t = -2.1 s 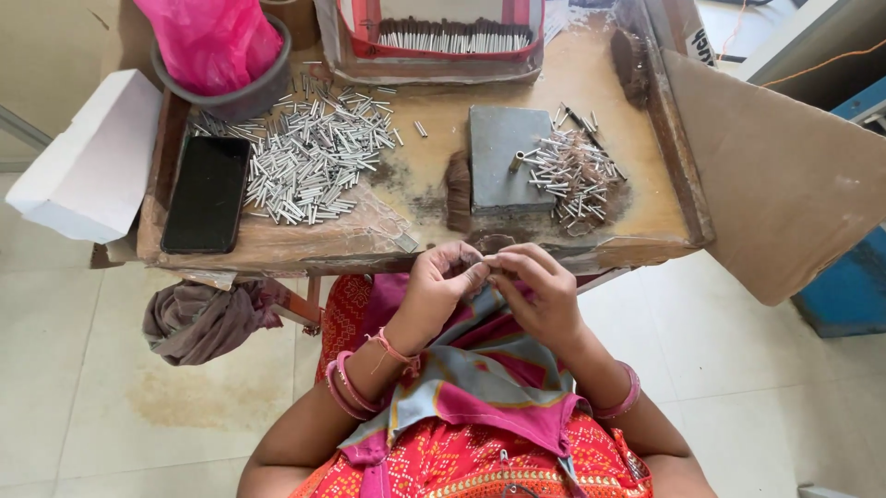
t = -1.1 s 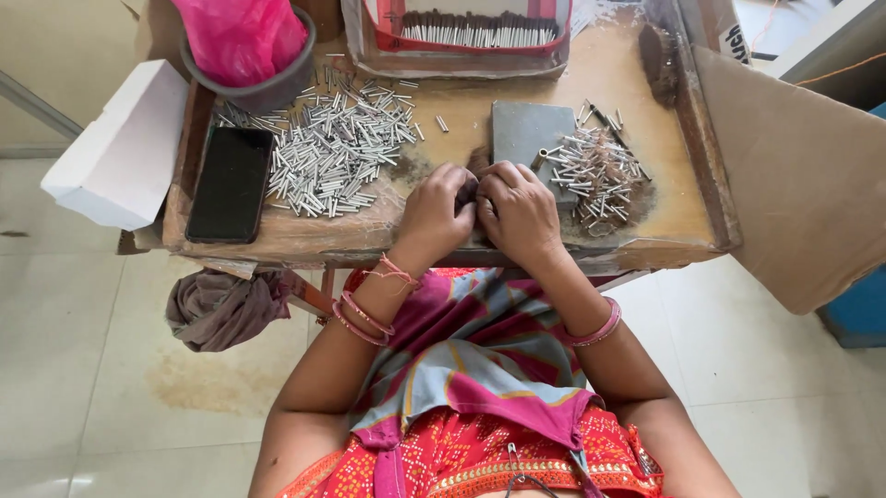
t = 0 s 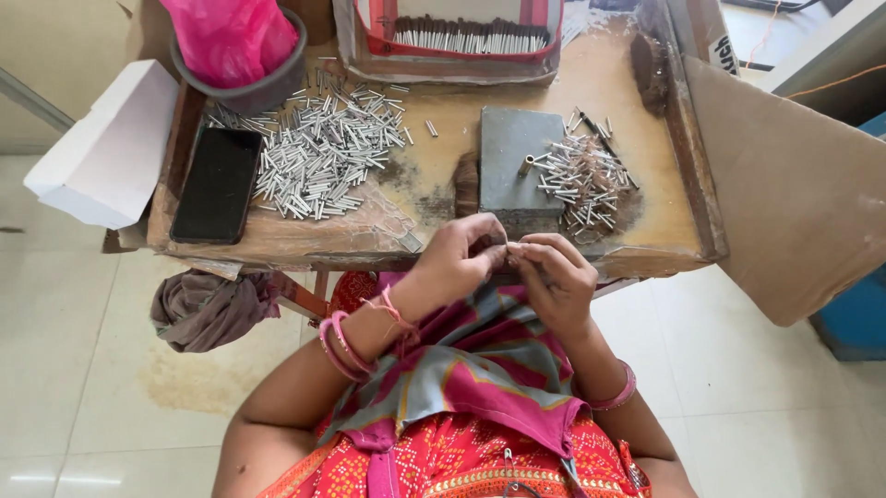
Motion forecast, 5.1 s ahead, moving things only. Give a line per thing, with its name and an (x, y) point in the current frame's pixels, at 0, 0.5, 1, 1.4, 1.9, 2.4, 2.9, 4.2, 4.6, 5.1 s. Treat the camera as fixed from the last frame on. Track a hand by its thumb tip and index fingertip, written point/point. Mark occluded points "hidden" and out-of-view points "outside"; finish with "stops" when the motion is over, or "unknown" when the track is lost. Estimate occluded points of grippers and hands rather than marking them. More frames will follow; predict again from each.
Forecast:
small silver metal ferrule: (431, 127) (467, 180) (510, 243) (514, 265) (522, 279) (525, 282) (524, 278) (541, 280) (535, 273) hidden
tuft of brown bristles: (507, 245) (522, 236) (512, 245) (516, 270) (523, 283) (527, 285) (523, 282) hidden hidden hidden
left hand: (502, 242)/(497, 237) (421, 142)/(425, 139) (488, 251)/(501, 241) (503, 272)/(513, 261) (510, 284)/(518, 277) (513, 285)/(505, 278) (513, 283)/(504, 279) (528, 279)/(515, 288) (523, 269)/(512, 276) (496, 209)/(476, 161)
right hand: (517, 252)/(517, 244) (529, 241)/(529, 234) (525, 246)/(521, 242) (527, 267)/(519, 267) (533, 286)/(530, 277) (540, 284)/(540, 278) (530, 285)/(530, 267) (540, 284)/(544, 280) (532, 274)/(537, 269) (561, 198)/(566, 194)

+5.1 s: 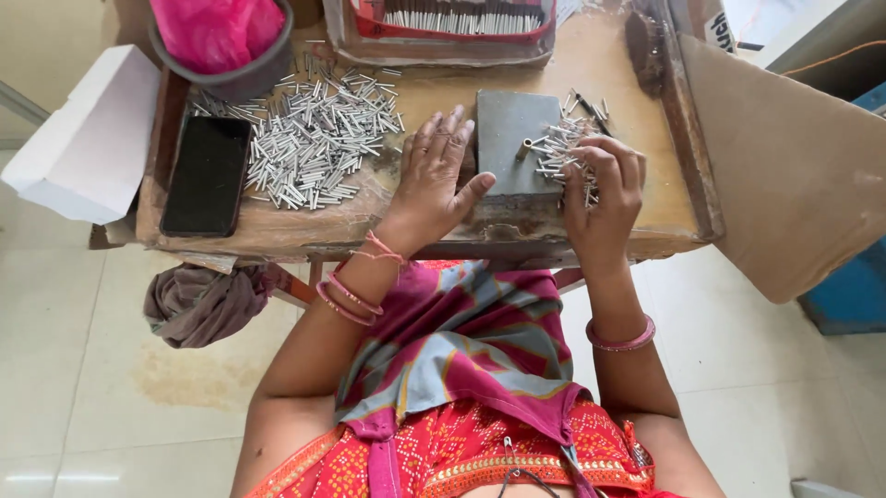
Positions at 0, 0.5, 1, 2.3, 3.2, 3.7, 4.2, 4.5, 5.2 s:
small silver metal ferrule: (404, 149) (404, 149) (404, 149) (404, 149) (404, 149) (454, 189) (507, 232) (508, 235) (512, 242)
tuft of brown bristles: hidden hidden hidden (494, 233) (500, 230) (513, 218) (511, 236) (508, 256) (523, 245)
left hand: (495, 181)/(473, 132) (428, 116)/(465, 105) (451, 190)/(451, 170) (473, 218)/(492, 194) (471, 211)/(474, 201) (441, 192)/(449, 179) (500, 244)/(511, 230) (501, 253)/(513, 239) (513, 246)/(500, 241)
right hand: (561, 167)/(566, 162) (476, 187)/(474, 179) (467, 186)/(468, 174) (506, 234)/(508, 225) (512, 235)/(512, 228) (520, 218)/(521, 212) (524, 233)/(514, 233) (525, 250)/(517, 235) (537, 244)/(539, 238)

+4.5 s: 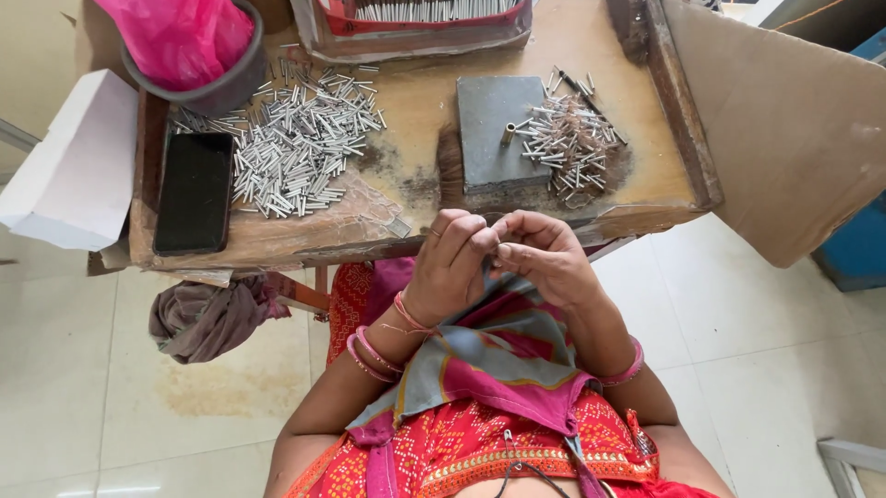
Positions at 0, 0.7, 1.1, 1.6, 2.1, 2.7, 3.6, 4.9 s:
small silver metal ferrule: (497, 229) (502, 235) (502, 236) (500, 236) (501, 235) (509, 237) (516, 239) hidden
tuft of brown bristles: (493, 250) (509, 239) (509, 239) (507, 239) (515, 235) (518, 238) hidden hidden
left hand: (485, 248)/(494, 233) (499, 240)/(485, 236) (496, 241)/(484, 235) (497, 240)/(486, 236) (501, 239)/(492, 230) (507, 241)/(497, 234) (512, 238)/(498, 238) (454, 154)/(446, 146)
right hand: (511, 243)/(502, 229) (524, 236)/(524, 230) (526, 237)/(525, 232) (518, 235)/(518, 231) (518, 244)/(518, 217) (524, 240)/(523, 226) (522, 240)/(526, 234) (497, 183)/(499, 175)

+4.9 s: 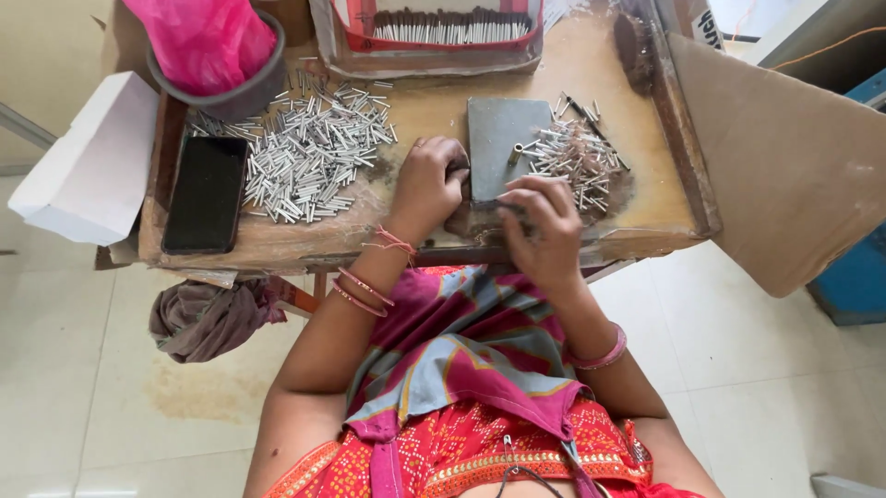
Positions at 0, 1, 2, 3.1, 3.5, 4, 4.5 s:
tuft of brown bristles: hidden hidden hidden (486, 243) (489, 240) (510, 233) (499, 258)
left hand: (466, 170)/(459, 163) (444, 179)/(441, 170) (441, 190)/(438, 152) (489, 249)/(488, 249) (349, 177)/(361, 167) (496, 237)/(500, 228) (490, 254)/(498, 238)
right hand: (509, 201)/(512, 193) (460, 190)/(458, 176) (477, 248)/(475, 238) (493, 259)/(495, 244) (498, 242)/(498, 236) (517, 236)/(512, 235) (518, 250)/(508, 241)

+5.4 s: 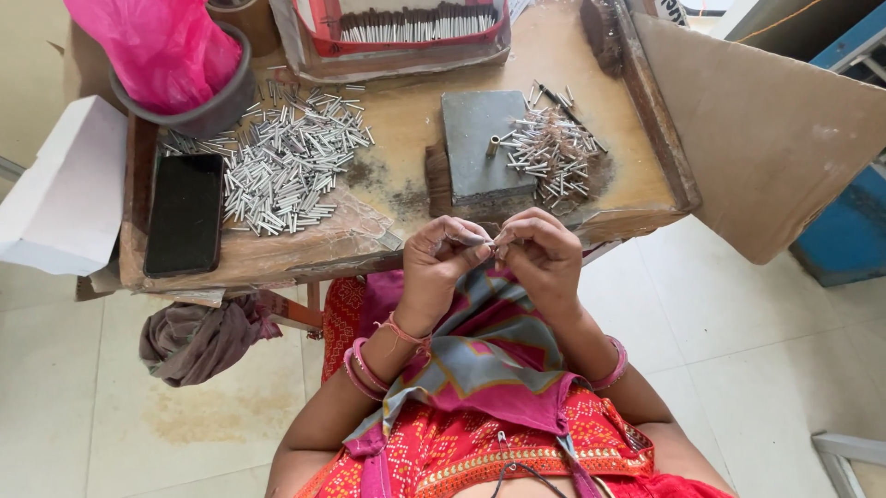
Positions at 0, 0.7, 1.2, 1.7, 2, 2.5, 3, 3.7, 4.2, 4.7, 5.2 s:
small silver metal ferrule: (489, 243) (490, 244) (491, 250) (434, 224) (425, 223) (468, 236) (464, 226) hidden hidden hidden hidden
tuft of brown bristles: (496, 248) (497, 249) (473, 234) (448, 218) (439, 221) hidden hidden hidden hidden hidden hidden
tuft of brown bristles: hidden hidden hidden hidden hidden hidden hidden hidden hidden (440, 194) (452, 212)
left hand: (486, 249)/(473, 243) (487, 247)/(481, 243) (489, 253)/(479, 248) (438, 230)/(427, 230) (423, 225)/(413, 224) (462, 229)/(456, 241) (463, 226)/(457, 237) (447, 200)/(425, 166) (423, 185)/(423, 174) (430, 204)/(427, 194) (425, 201)/(422, 171)
right hand: (507, 245)/(504, 240) (505, 246)/(502, 233) (500, 249)/(500, 234) (465, 222)/(467, 214) (450, 232)/(445, 205) (477, 234)/(482, 230) (468, 235)/(474, 228) (474, 197)/(469, 192) (446, 202)/(442, 186) (454, 191)/(453, 181) (454, 248)/(449, 237)

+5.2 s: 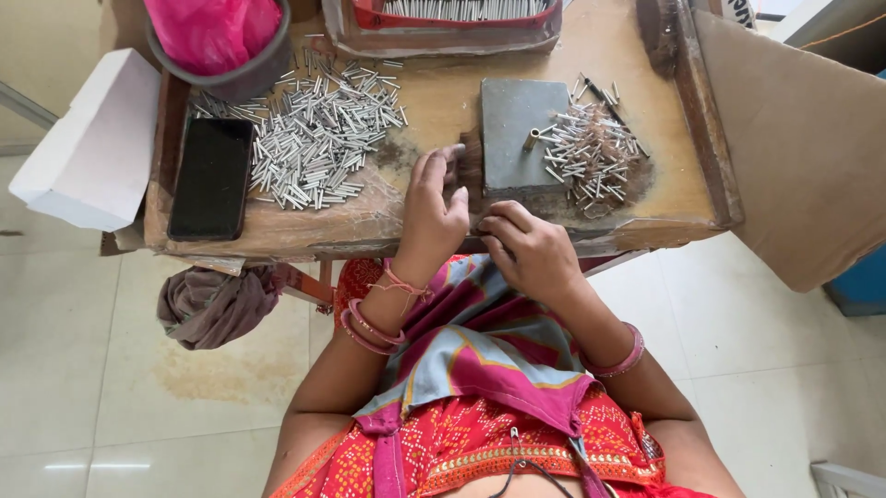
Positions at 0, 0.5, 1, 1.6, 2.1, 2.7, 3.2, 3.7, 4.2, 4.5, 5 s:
small silver metal ferrule: hidden hidden hidden hidden (510, 217) (508, 229) (506, 239) (509, 244) (506, 244) (512, 244) (517, 250)
tuft of brown bristles: (488, 201) (498, 220) (507, 236) (508, 228) (514, 222) (500, 250) (515, 242) (516, 248) (513, 249) hidden hidden
left hand: (460, 187)/(461, 156) (482, 230)/(500, 203) (500, 230)/(497, 226) (363, 155)/(375, 142) (494, 219)/(501, 210) (496, 253)/(499, 234) (499, 245)/(490, 238) (503, 249)/(494, 244) (504, 250)/(494, 244) (506, 245)/(501, 243) (513, 248)/(502, 249)
right hand: (487, 238)/(483, 226) (506, 230)/(508, 227) (511, 248)/(517, 229) (514, 229)/(517, 224) (524, 222)/(524, 219) (518, 247)/(508, 237) (532, 244)/(528, 238) (527, 246)/(524, 240) (518, 251)/(517, 236) (530, 249)/(525, 236) (527, 250)/(530, 242)

